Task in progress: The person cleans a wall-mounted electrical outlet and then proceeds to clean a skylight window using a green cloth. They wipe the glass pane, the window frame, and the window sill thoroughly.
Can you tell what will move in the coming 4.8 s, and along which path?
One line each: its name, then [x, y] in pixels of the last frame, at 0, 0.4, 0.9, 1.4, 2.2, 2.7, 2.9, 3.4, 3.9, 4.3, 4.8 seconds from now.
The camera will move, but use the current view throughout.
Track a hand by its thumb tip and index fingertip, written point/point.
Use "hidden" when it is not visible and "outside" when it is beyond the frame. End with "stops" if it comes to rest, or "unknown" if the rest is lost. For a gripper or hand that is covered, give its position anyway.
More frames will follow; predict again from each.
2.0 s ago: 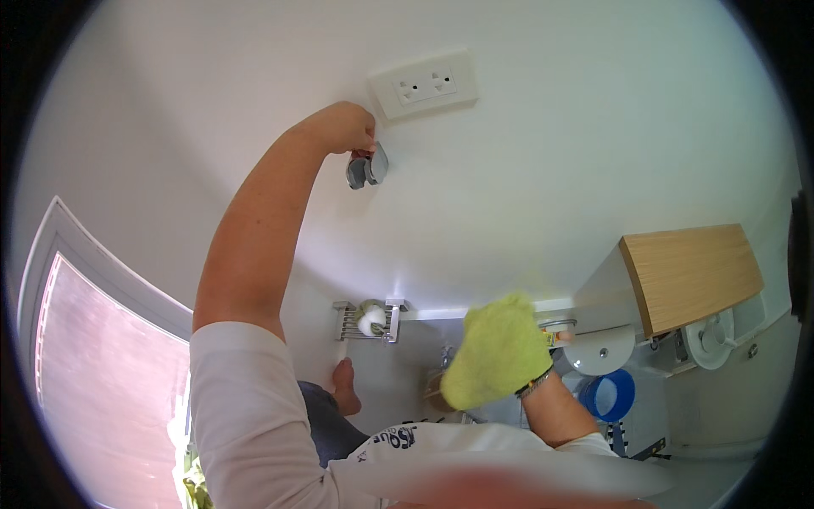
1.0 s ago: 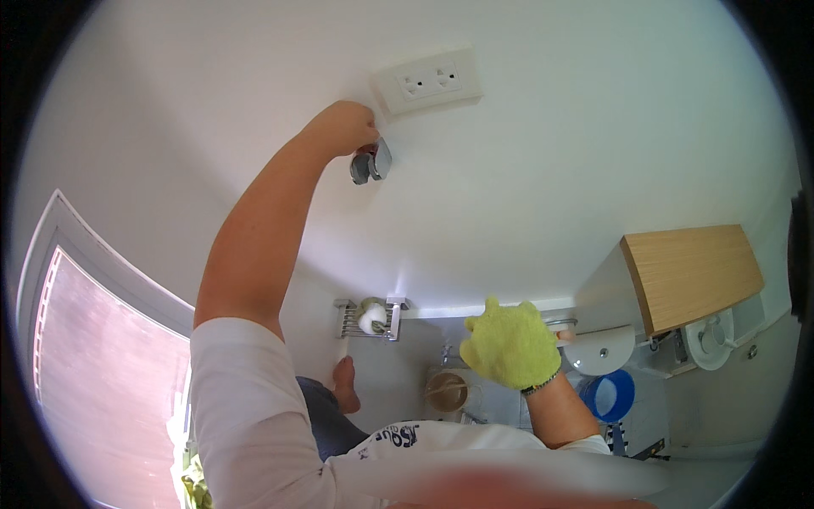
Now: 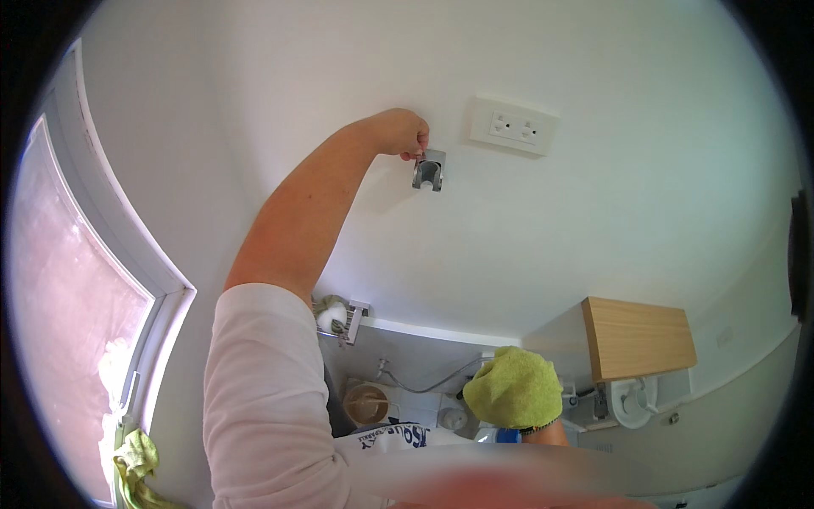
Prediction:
green microfiber cloth: [514, 388] [505, 384] [503, 385] [500, 384] [467, 378] [458, 370] [457, 370] [481, 363] [460, 201] [452, 201] [449, 216]
left hand: [416, 154]/[416, 153] [420, 157]/[419, 154] [419, 155]/[422, 153] [418, 150]/[421, 150] [435, 157]/[433, 163] [435, 155]/[432, 163] [435, 154]/[430, 160] [434, 164]/[432, 167] [434, 173]/[425, 159] [415, 172]/[407, 160] [413, 171]/[407, 159]
right hand: [490, 384]/[495, 374] [475, 383]/[473, 368] [474, 388]/[477, 376] [473, 383]/[474, 375] [445, 376]/[451, 360] [436, 369]/[441, 352] [434, 368]/[439, 349] [461, 351]/[468, 327] [437, 180]/[454, 149] [418, 189]/[435, 157] [420, 198]/[433, 170]

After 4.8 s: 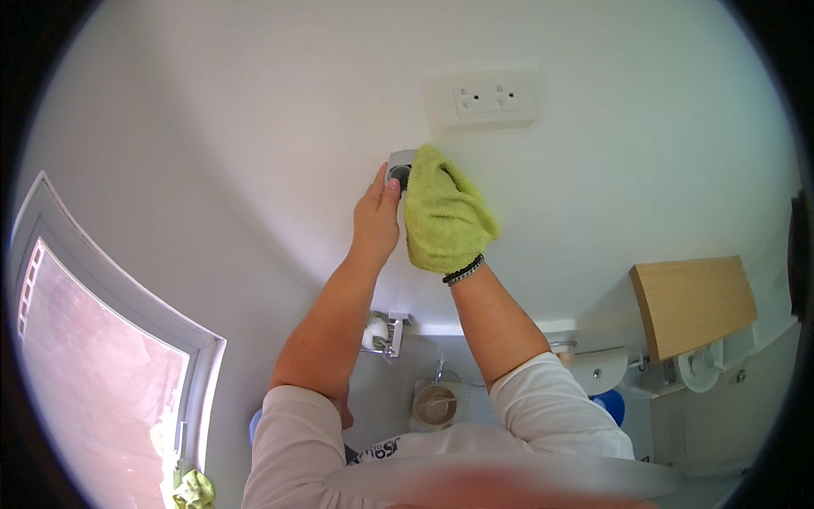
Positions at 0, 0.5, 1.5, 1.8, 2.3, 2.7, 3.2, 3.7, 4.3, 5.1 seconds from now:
green microfiber cloth: [445, 216] [448, 291] [420, 207] [439, 230] [424, 216] [445, 260] [429, 265] [437, 250] [449, 274] [435, 223]
left hand: [392, 179]/[388, 165] [434, 359]/[430, 354] [426, 170]/[416, 147] [429, 179]/[419, 166] [429, 185]/[417, 163] [447, 229]/[434, 203] [442, 239]/[424, 213] [446, 216]/[429, 195] [452, 240]/[441, 218] [391, 167]/[411, 166]
right hand: [409, 204]/[414, 170] [422, 287]/[417, 266] [495, 381]/[495, 354] [492, 381]/[492, 355] [493, 377]/[492, 351] [493, 376]/[492, 349] [507, 384]/[508, 359] [514, 389]/[516, 364] [510, 385]/[511, 359] [504, 389]/[503, 364]

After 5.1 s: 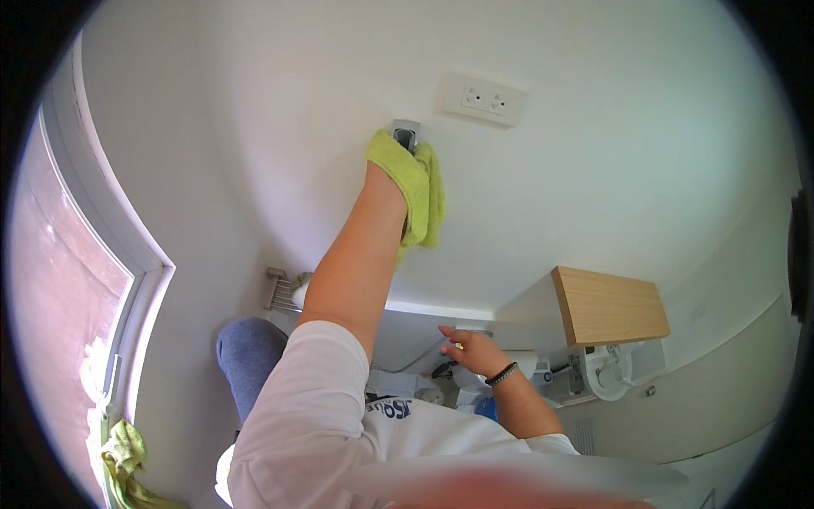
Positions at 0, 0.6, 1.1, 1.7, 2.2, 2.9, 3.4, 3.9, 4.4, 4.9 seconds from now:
green microfiber cloth: [412, 186] [440, 224] [472, 223] [495, 153] [459, 149] [515, 145] [478, 228] [429, 298] [267, 303] [231, 362]
left hand: [390, 130]/[406, 134] [451, 178]/[457, 186] [365, 318]/[369, 292] [135, 300]/[117, 281] [139, 304]/[121, 287] [136, 325]/[118, 308] [123, 373]/[94, 367] [127, 362]/[98, 358] [134, 365]/[106, 360] [137, 356]/[107, 349]
right hand: [443, 348]/[441, 327] [404, 354]/[396, 330] [469, 205]/[478, 182] [473, 148]/[470, 123] [434, 147]/[437, 119] [505, 125]/[515, 102] [464, 215]/[476, 192] [448, 281]/[427, 265] [269, 270]/[242, 275] [227, 346]/[212, 317]

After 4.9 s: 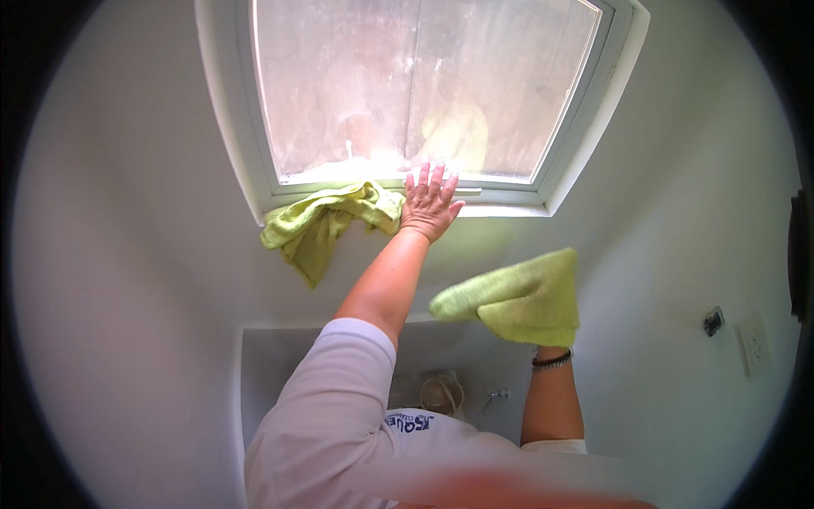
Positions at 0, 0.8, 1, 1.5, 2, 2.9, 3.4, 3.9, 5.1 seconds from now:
green microfiber cloth: [521, 299] [582, 286] [505, 121] outside [527, 20] [572, 103] [528, 211] [541, 89] outside
green microfiber cloth: [320, 223] [293, 194] [273, 216] [279, 222] [269, 213] [262, 218] [266, 221] [274, 216] [277, 225]
left hand: [460, 207]/[455, 175] [279, 178]/[264, 160] [288, 186]/[283, 165] [292, 193]/[285, 169] [283, 189]/[270, 168] [275, 189]/[260, 165] [275, 187]/[262, 165] [288, 188]/[276, 167] [295, 189]/[287, 166]
right hand: [538, 291]/[549, 269] [606, 259]/[583, 238] [477, 97]/[484, 66] outside outside [568, 75]/[588, 65] [507, 212]/[527, 202] [526, 73]/[543, 56] outside

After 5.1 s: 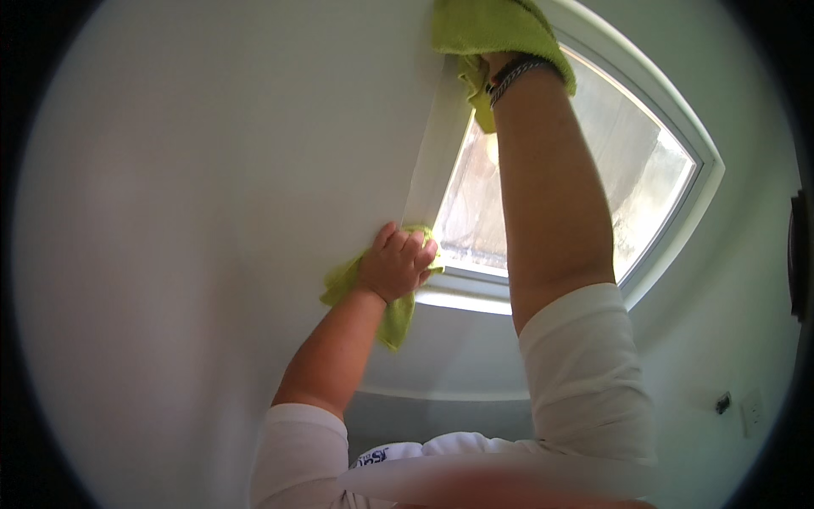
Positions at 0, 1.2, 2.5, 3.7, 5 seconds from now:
green microfiber cloth: [493, 32] [427, 290] [577, 430] [586, 329] [635, 338]
green microfiber cloth: [388, 295] [350, 434] [350, 373] [394, 145] [409, 141]
left hand: [425, 267]/[433, 244] [333, 434]/[328, 424] [372, 356]/[373, 352] [425, 132]/[410, 88] [453, 129]/[421, 76]
right hand: [454, 18]/[471, 18] [407, 283]/[411, 278] [565, 415]/[565, 392] [588, 299]/[588, 301] [683, 308]/[680, 295]

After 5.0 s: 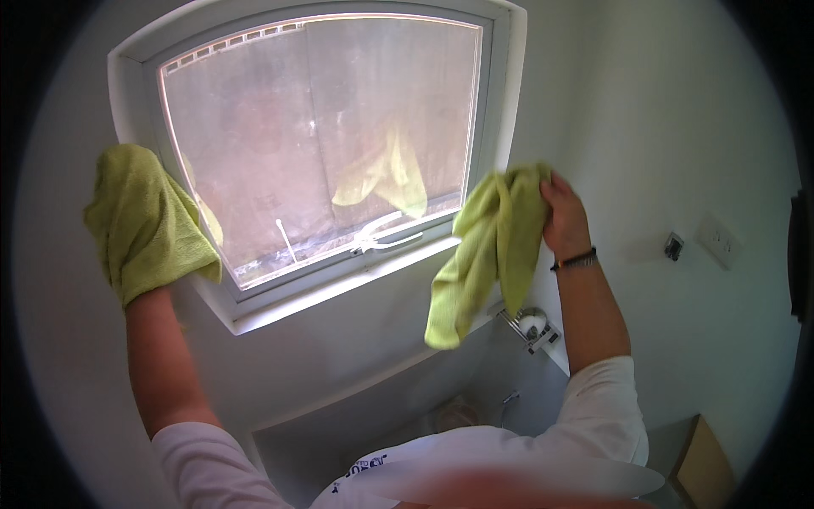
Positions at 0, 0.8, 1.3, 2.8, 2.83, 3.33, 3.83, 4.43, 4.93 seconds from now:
green microfiber cloth: [496, 242] [492, 86] [472, 224] [479, 104] [482, 107] [465, 252] [473, 203] [424, 90] [228, 175]
green microfiber cloth: [145, 224] [142, 236] [135, 238] [141, 228] [143, 227] [141, 232] [137, 232] [141, 226] [141, 218]
left hand: [167, 188]/[128, 166] [155, 207]/[110, 183] [147, 207]/[108, 178] [160, 198]/[113, 176] [161, 199]/[115, 175] [153, 205]/[112, 180] [153, 206]/[112, 186] [162, 190]/[120, 169] [164, 183]/[124, 160]
right hand: [540, 180]/[531, 167] [484, 18]/outside [476, 190]/[480, 166] [487, 40]/[491, 20] [487, 37]/[492, 17] [471, 218]/[473, 201] [476, 135]/[473, 116] [422, 26]/[424, 21] [157, 69]/[160, 50]

